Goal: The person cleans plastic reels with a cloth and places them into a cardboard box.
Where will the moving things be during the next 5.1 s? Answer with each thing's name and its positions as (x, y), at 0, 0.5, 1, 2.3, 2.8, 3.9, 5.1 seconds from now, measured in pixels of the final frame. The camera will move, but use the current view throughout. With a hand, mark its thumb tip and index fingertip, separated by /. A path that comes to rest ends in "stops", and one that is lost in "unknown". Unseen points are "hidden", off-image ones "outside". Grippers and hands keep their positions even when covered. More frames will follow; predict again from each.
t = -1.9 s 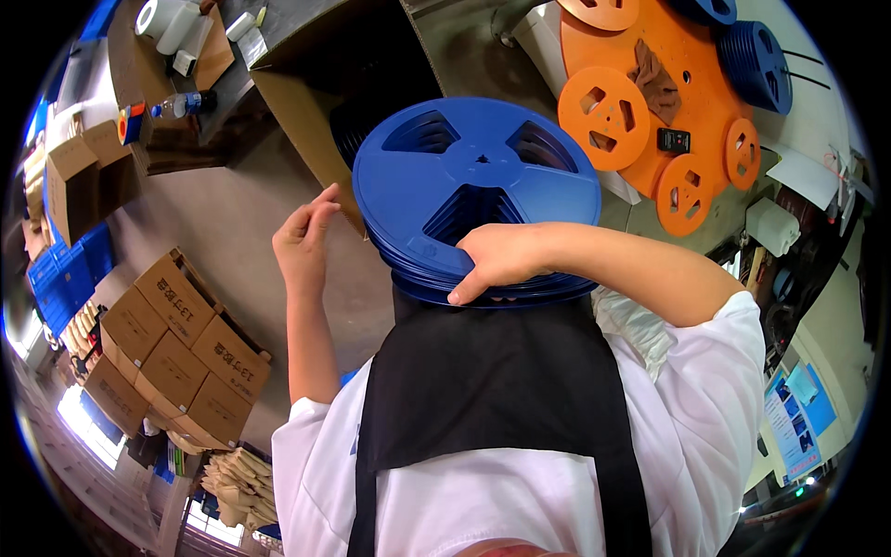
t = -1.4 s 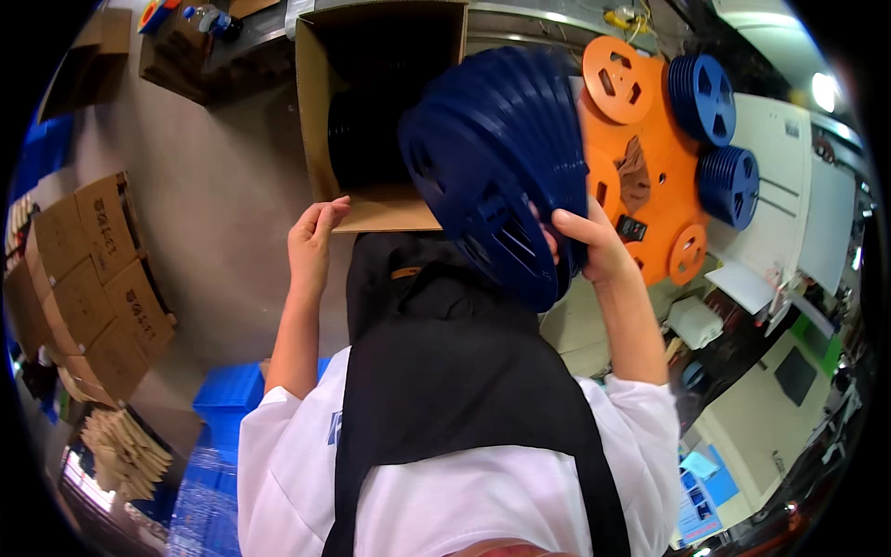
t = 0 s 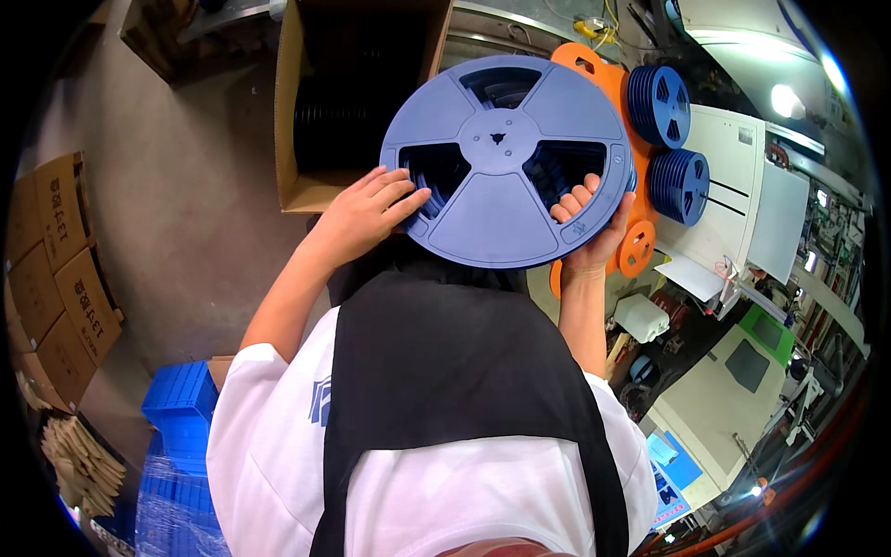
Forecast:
stack of blue plastic reels: (512, 164) (545, 174) (538, 180) (540, 189) (550, 182) (537, 165) (550, 155)
blue plastic reel: (498, 142) (406, 112) (385, 116) (353, 76) hidden hidden hidden
left hand: (394, 228)/(423, 193) (318, 204)/(329, 185) (302, 196)/(313, 180) (346, 102)/(344, 100) (351, 125)/(345, 99) (428, 156)/(453, 137) (572, 102)/(568, 105)
right hand: (638, 197)/(598, 193) (615, 192)/(590, 185) (613, 205)/(591, 199) (603, 222)/(585, 214) (624, 238)/(602, 227) (644, 247)/(610, 239) (645, 247)/(605, 236)

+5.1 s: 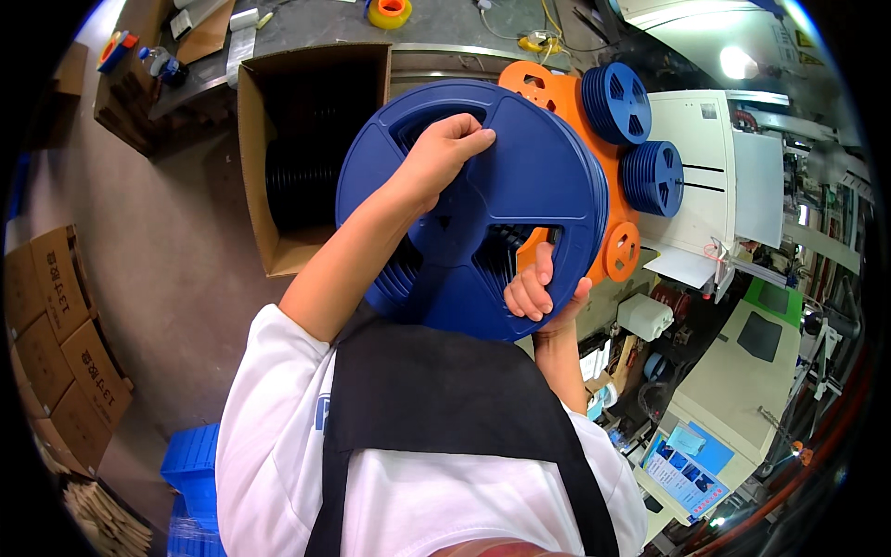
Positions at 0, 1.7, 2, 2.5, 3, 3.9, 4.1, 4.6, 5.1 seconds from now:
stack of blue plastic reels: (476, 209) (468, 253) (453, 260) (433, 291) (417, 325) (413, 353) (415, 355) (394, 360) (442, 312)
blue plastic reel: (448, 220) (365, 191) (281, 268) (303, 336) (384, 380) (412, 354) (407, 345) (407, 345) hidden
blue plastic reel: hidden (458, 262) (444, 271) (433, 295) (408, 335) (401, 358) (405, 358) (383, 361) (431, 306)
left hand: (491, 144)/(487, 148) (341, 387)/(342, 366) (372, 466)/(352, 453) (493, 460)/(472, 463) (474, 415)/(465, 425) (444, 406)/(438, 406) (440, 407)/(433, 420) (422, 389)/(406, 408) (407, 396)/(408, 381)
right hand: (594, 283)/(551, 280) (556, 214)/(515, 229) (522, 201)/(499, 226) (463, 201)/(455, 233) (426, 251)/(425, 276) (438, 350)/(432, 350) (446, 363)/(440, 354) (515, 304)/(497, 313) (575, 216)/(558, 240)

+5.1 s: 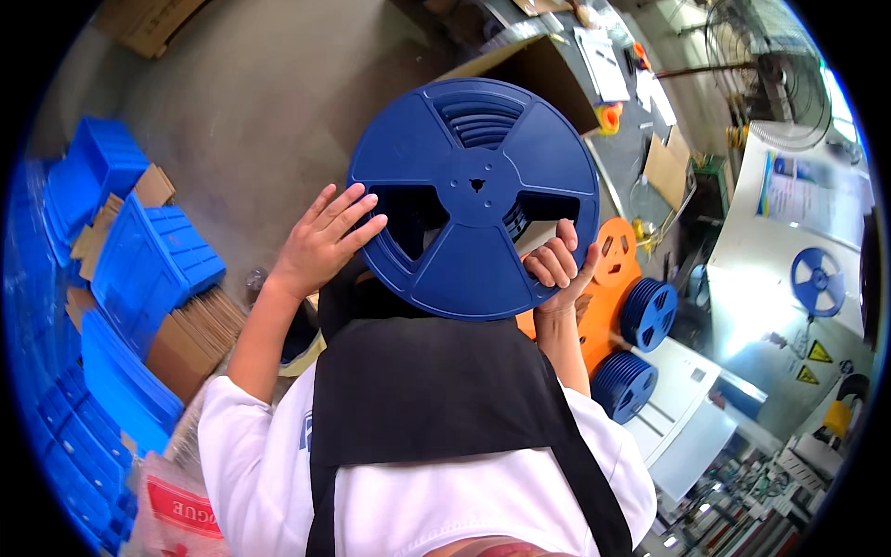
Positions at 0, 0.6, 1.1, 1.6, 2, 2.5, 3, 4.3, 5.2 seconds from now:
stack of blue plastic reels: (475, 198) (518, 198) (533, 215) (550, 190) (558, 235) (541, 251) (516, 257) (562, 244) (518, 268)
blue plastic reel: (476, 185) (515, 190) (527, 200) (553, 174) (524, 130) (505, 124) (455, 96) hidden hidden
left hand: (357, 236)/(381, 221) (416, 175)/(453, 163) (490, 179)/(513, 161) (446, 162)/(479, 165) (438, 106)/(451, 109) (424, 103)/(436, 108) (432, 104)/(439, 101) (406, 139)/(419, 120) (476, 165)/(494, 190)
right hand: (601, 243)/(577, 249) (600, 276)/(575, 271) (590, 295)/(568, 285) (621, 266)/(598, 248) (584, 258)/(570, 245) (569, 287)/(557, 272) (544, 299)/(533, 285) (597, 330)/(586, 307) (497, 371)/(490, 340)

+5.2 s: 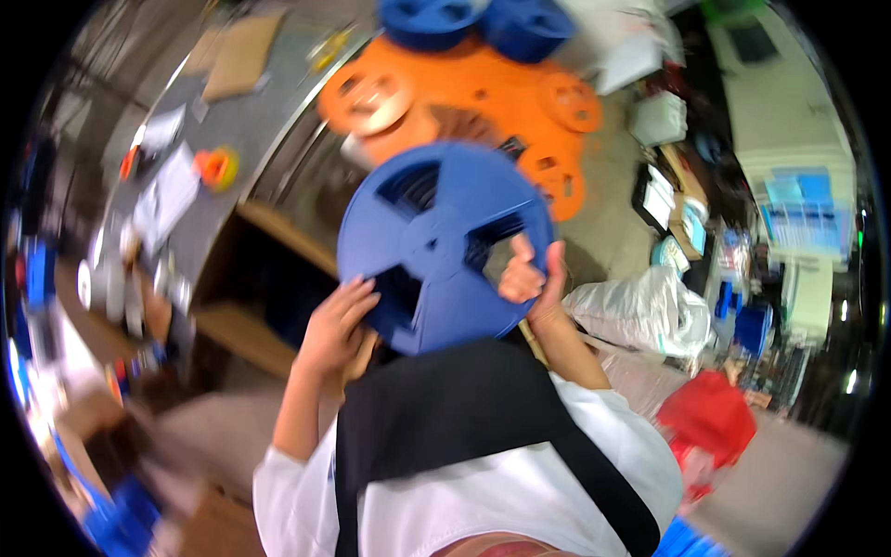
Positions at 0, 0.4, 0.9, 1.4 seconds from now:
stack of blue plastic reels: (445, 246) (469, 229) (505, 219) (508, 205)
left hand: (358, 323)/(373, 297) (454, 239)/(447, 196) (464, 227)/(469, 196) (467, 222)/(468, 187)
right hand: (562, 241)/(532, 259) (535, 233)/(508, 248) (564, 234)/(543, 243) (568, 220)/(546, 231)

